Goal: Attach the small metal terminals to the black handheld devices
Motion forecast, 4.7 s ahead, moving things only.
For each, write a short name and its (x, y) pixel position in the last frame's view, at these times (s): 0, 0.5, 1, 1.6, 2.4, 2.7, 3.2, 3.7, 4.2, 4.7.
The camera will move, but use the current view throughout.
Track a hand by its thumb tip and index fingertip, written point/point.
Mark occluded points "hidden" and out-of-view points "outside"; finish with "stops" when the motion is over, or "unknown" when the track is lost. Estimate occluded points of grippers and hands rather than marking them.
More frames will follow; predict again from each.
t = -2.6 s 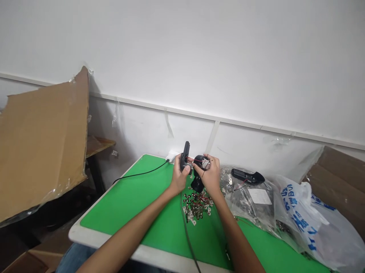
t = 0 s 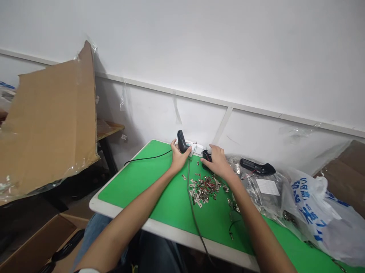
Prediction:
black handheld device shell: (182, 142) (188, 141) (193, 146) (191, 152) (206, 175) (205, 178) (205, 179) (199, 177) (199, 177) (202, 180)
left hand: (190, 146)/(179, 139) (194, 149)/(190, 140) (201, 150)/(193, 149) (191, 140)/(191, 142) (209, 159)/(212, 162) (207, 159)/(213, 166) (209, 161)/(211, 166) (205, 162)/(207, 165) (204, 161)/(205, 164) (208, 163)/(208, 167)
right hand: (202, 158)/(207, 145) (197, 173)/(195, 171) (194, 174)/(192, 173) (192, 173)/(190, 173) (213, 161)/(212, 157) (211, 163)/(207, 162) (210, 164)/(207, 164) (212, 170)/(208, 165) (211, 169)/(209, 164) (211, 166)/(210, 168)

